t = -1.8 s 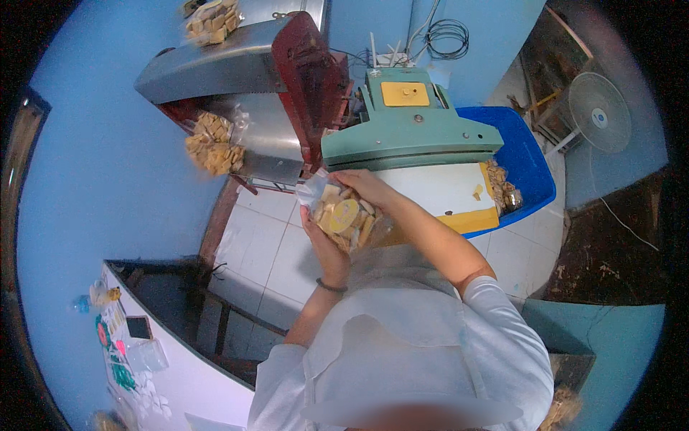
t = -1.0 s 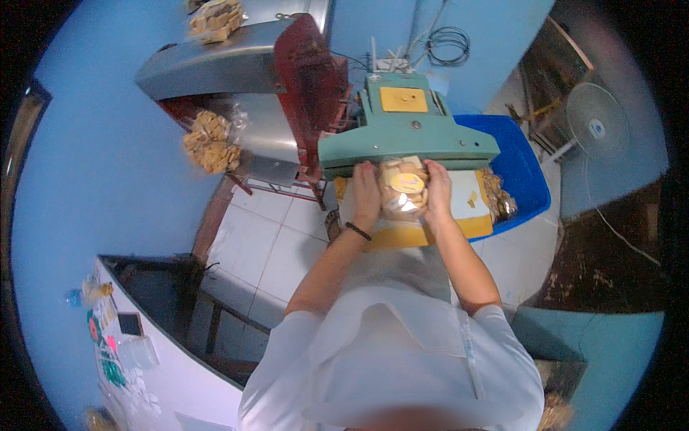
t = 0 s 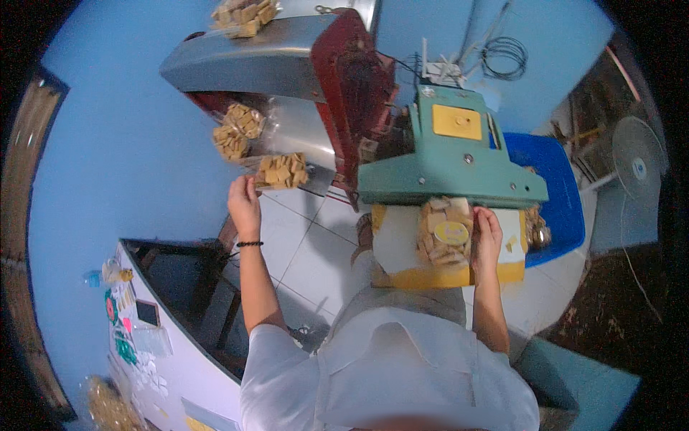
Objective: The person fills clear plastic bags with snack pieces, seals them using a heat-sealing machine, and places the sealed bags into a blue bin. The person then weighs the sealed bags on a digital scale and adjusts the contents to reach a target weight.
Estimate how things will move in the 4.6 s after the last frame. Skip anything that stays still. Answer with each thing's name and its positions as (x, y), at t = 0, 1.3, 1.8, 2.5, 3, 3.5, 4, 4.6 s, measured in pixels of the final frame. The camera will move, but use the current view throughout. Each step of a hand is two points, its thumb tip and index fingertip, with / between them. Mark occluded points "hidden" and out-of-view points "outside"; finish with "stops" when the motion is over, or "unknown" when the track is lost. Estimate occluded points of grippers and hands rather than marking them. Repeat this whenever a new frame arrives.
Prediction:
clear snack bag with yellow label: (446, 230) (455, 268) (553, 246) (553, 241) hidden hidden hidden hidden
clear snack bag with yellow label: (282, 171) (316, 316) (361, 297) (411, 244) (408, 250) (401, 277) (398, 277) (399, 270)
left hand: (250, 182)/(250, 182) (283, 300)/(285, 295) (339, 275)/(337, 268) (420, 284)/(385, 212) (400, 261)/(389, 226) (383, 260)/(381, 259) (382, 254)/(385, 250) (382, 247)/(380, 243)
right hand: (483, 212)/(478, 210) (442, 272)/(460, 233) (528, 245)/(559, 232) (409, 278)/(446, 215) (429, 254)/(426, 234) (423, 263)/(417, 255) (419, 260)/(414, 251) (424, 246)/(425, 239)

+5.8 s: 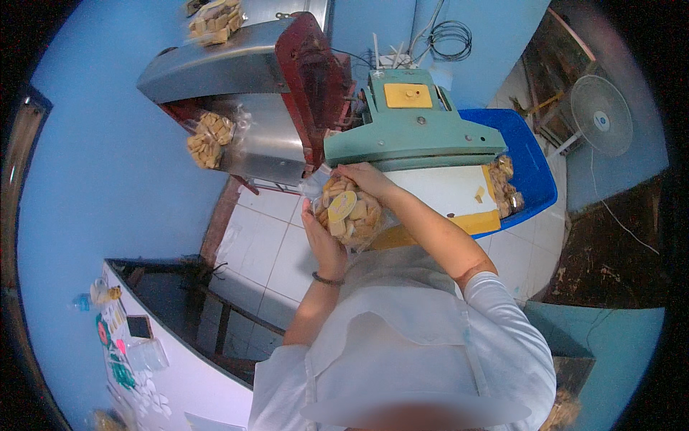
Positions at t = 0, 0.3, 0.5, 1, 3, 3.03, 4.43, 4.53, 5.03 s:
clear snack bag with yellow label: (347, 212) (350, 202) (371, 196) (378, 238) (366, 225) (366, 224) (409, 187) (409, 189) (413, 196)
left hand: (304, 214)/(314, 198) (303, 188)/(318, 178) (326, 175)/(340, 174) (347, 198)/(352, 198) (341, 185)/(336, 181) (338, 186)/(334, 182) (374, 167)/(382, 169) (373, 174)/(380, 175) (391, 215)/(376, 191)
right hand: (338, 168)/(331, 180) (365, 164)/(356, 167) (389, 163)/(378, 164) (391, 206)/(388, 203) (389, 184)/(377, 182) (390, 186)/(374, 185) (438, 155)/(429, 157) (436, 159)/(428, 160) (447, 189)/(441, 190)

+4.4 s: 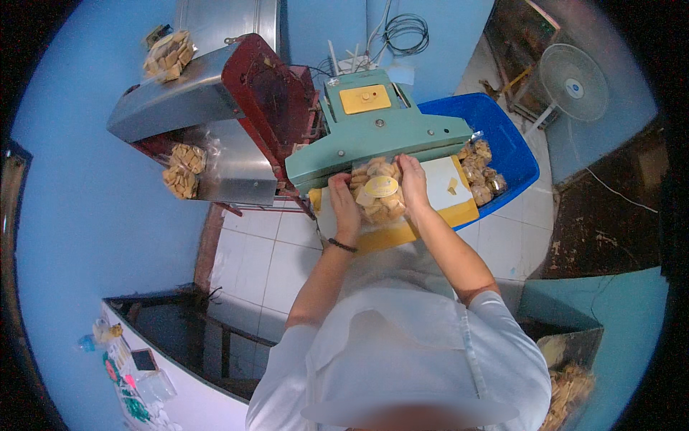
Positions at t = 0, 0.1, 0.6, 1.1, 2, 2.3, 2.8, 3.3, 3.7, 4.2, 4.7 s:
clear snack bag with yellow label: (378, 191) (378, 193) (382, 200) (380, 207) (388, 225) (390, 232) (354, 235) (355, 238) (350, 244) (340, 228) (320, 220)
left hand: (338, 178)/(348, 177) (339, 184)/(347, 183) (362, 222)/(345, 201) (373, 229)/(354, 200) (357, 183)/(354, 178) (358, 188)/(356, 176) (344, 217)/(334, 192) (339, 224)/(338, 218) (325, 215)/(321, 214) (298, 212)/(299, 203) (273, 222)/(281, 204)
right hand: (403, 154)/(394, 157) (402, 158)/(394, 161) (416, 187)/(410, 189) (386, 218)/(398, 195) (389, 197)/(396, 187) (385, 189)/(388, 189) (373, 224)/(373, 213) (371, 213)/(373, 206) (364, 203)/(365, 201) (348, 191)/(334, 191) (311, 179)/(306, 188)

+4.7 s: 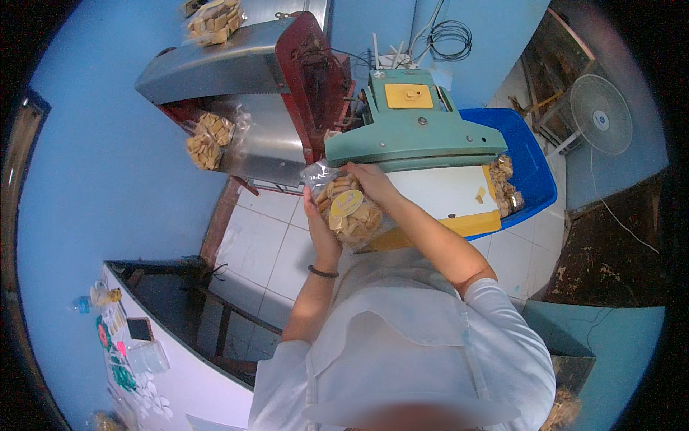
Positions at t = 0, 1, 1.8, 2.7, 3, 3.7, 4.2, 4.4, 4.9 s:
clear snack bag with yellow label: (349, 208) (363, 230) (351, 219) (344, 205) (345, 205) (368, 195) (419, 186) (416, 190) (409, 186)
left hand: (303, 203)/(311, 186) (337, 195)/(334, 187) (326, 184)/(318, 183) (298, 192)/(318, 175) (299, 193)/(318, 178) (323, 174)/(328, 167) (382, 165)/(391, 173) (382, 171)/(387, 175) (375, 203)/(373, 199)
right hand: (346, 166)/(338, 174) (365, 192)/(365, 184) (368, 184)/(359, 178) (360, 168)/(350, 172) (359, 169)/(348, 172) (389, 164)/(378, 164) (446, 161)/(438, 160) (444, 163)/(437, 161) (464, 206)/(460, 205)

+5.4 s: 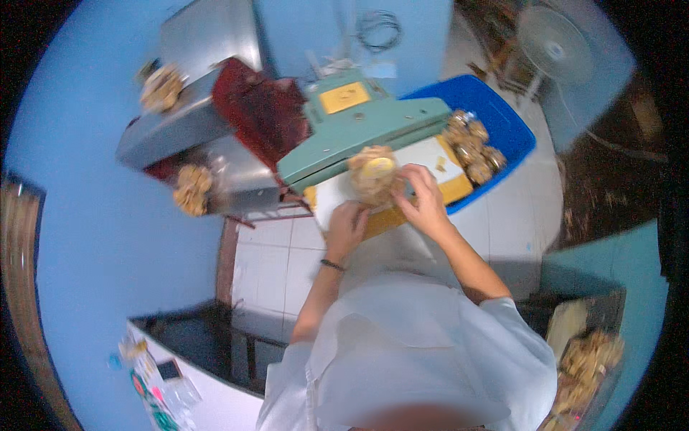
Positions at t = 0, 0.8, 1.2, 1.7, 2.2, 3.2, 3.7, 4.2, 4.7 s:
clear snack bag with yellow label: (375, 176) (388, 170) (461, 143) (470, 155) (470, 155) hidden hidden hidden hidden
bunch of four clear snack bags: (584, 370) (584, 370) (584, 370) (584, 370) (584, 370) (584, 370) (574, 387) (578, 388) (571, 376)
pair of clear snack bags: hidden hidden hidden hidden hidden outside outside outside (583, 385)
left hand: (365, 213)/(362, 209) (363, 212)/(362, 211) (360, 214)/(359, 213) (372, 234)/(378, 211) (385, 243)/(391, 215) (609, 352)/(616, 351) (589, 388)/(579, 417) (583, 403)/(579, 415) (580, 383)/(578, 385)
right hand: (395, 192)/(400, 172) (382, 204)/(384, 164) (460, 174)/(477, 147) (427, 195)/(432, 175) (421, 210)/(426, 181) (488, 374)/(492, 375) (489, 411)/(487, 411) outside (594, 391)/(605, 384)

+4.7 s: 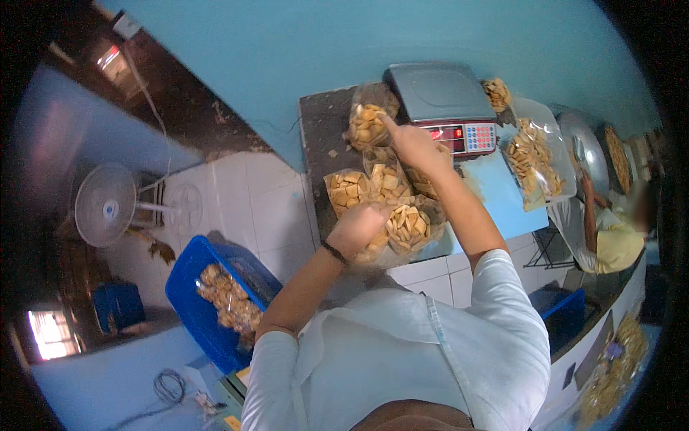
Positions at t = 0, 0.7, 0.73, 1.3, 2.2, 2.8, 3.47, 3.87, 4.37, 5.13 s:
bunch of four clear snack bags: (379, 208) (280, 419) (278, 427) outside outside outside outside hidden hidden hidden
pair of clear snack bags: (396, 149) (274, 333) (263, 350) outside outside outside outside hidden hidden hidden
partly filled clear snack bag: (522, 164) (522, 164) (522, 164) (522, 164) (522, 164) (522, 164) (522, 164) (522, 164) (522, 164) (596, 102)
left hand: (379, 218)/(384, 213) (304, 430)/(298, 427) outside outside outside outside outside/(308, 421) (310, 346)/(319, 342) (352, 160)/(351, 164) (536, 134)/(535, 132)
right hand: (400, 142)/(390, 120) (275, 348)/(272, 344) (269, 366)/(266, 362) outside outside outside (345, 426)/(343, 417) (415, 264)/(411, 249) (493, 199)/(491, 191) (607, 101)/(605, 99)

